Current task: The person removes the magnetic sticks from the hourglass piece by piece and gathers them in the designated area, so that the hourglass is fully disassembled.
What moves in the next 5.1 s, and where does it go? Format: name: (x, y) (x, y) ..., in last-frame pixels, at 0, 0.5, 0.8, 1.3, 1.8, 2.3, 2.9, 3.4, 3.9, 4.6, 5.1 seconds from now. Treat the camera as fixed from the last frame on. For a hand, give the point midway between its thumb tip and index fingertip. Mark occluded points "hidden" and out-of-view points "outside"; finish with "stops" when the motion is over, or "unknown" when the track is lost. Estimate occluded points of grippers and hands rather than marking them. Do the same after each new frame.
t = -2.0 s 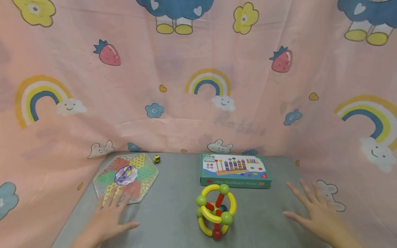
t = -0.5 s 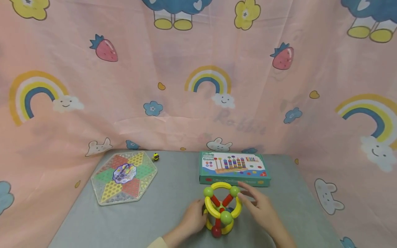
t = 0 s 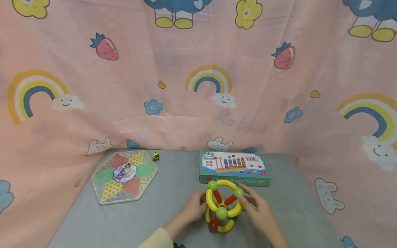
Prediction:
yellow curved magnetic stick: (210, 200) (210, 198) (211, 199) (210, 198) (210, 198) (199, 194) (172, 194) (153, 203) (148, 208) stops
left hand: (215, 198) (217, 191) (220, 195) (220, 196) (220, 197) (209, 191) (182, 193) (164, 203) (158, 209) (163, 204) (207, 184)

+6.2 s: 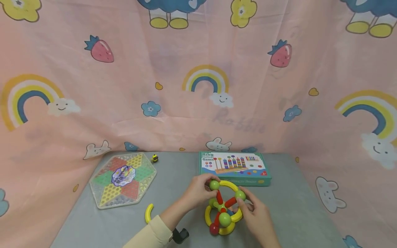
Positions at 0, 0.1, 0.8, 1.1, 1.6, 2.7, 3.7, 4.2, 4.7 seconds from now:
green magnetic ball: (214, 185) (214, 185) (212, 183) (204, 181) (177, 178) (160, 187) stops
left hand: (225, 186) (224, 186) (222, 185) (214, 181) (185, 177) (171, 183) (220, 214) (220, 216) (214, 202)

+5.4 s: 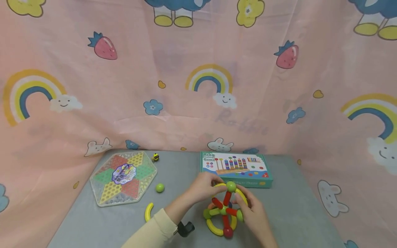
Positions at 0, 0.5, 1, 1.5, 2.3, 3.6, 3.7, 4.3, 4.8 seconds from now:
yellow curved magnetic stick: (220, 185) (220, 187) (205, 193) (195, 186) (162, 202) (155, 210) stops
left hand: (232, 186) (231, 189) (220, 179) (206, 185) (174, 202) (176, 207) (184, 208) (216, 215) (218, 222)
right hand: (240, 186) (240, 188) (240, 188) (240, 188) (239, 187) (241, 187) (242, 187) (244, 191) (243, 194)

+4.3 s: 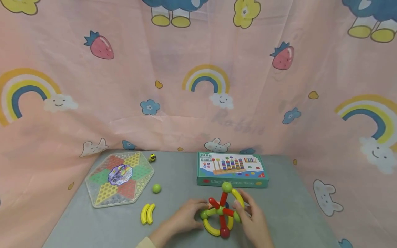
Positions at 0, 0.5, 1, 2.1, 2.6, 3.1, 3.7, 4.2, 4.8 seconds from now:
green magnetic ball: (227, 187) (227, 187) (227, 187) (219, 191) (218, 190) (206, 184) (172, 181) (168, 185) (166, 187)
left hand: (213, 216) (215, 223) (221, 232) (228, 194) (228, 190) (214, 183) (180, 182) (175, 186) (176, 186)

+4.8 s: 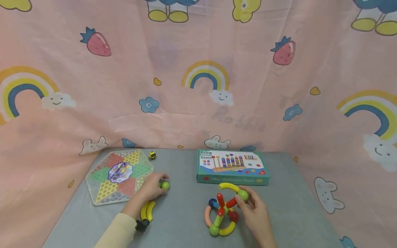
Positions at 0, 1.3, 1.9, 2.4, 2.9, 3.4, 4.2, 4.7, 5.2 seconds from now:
yellow curved magnetic stick: (229, 186) (229, 186) (229, 186) (222, 192) (210, 194) (197, 204) (165, 202) (157, 209) (156, 209)
left hand: (175, 184) (221, 222) (218, 194) (227, 188) (219, 187) (208, 191) (176, 202) (168, 209) (191, 214)
right hand: (242, 188) (239, 185) stops

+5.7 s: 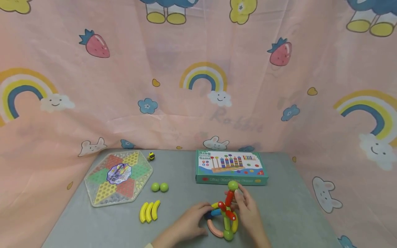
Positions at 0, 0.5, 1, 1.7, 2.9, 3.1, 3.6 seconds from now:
left hand: (217, 220) (216, 226) (220, 230) (221, 229) (201, 211) (202, 207) (205, 195)
right hand: (239, 183) (235, 191) (233, 192) (234, 198) (223, 200) stops

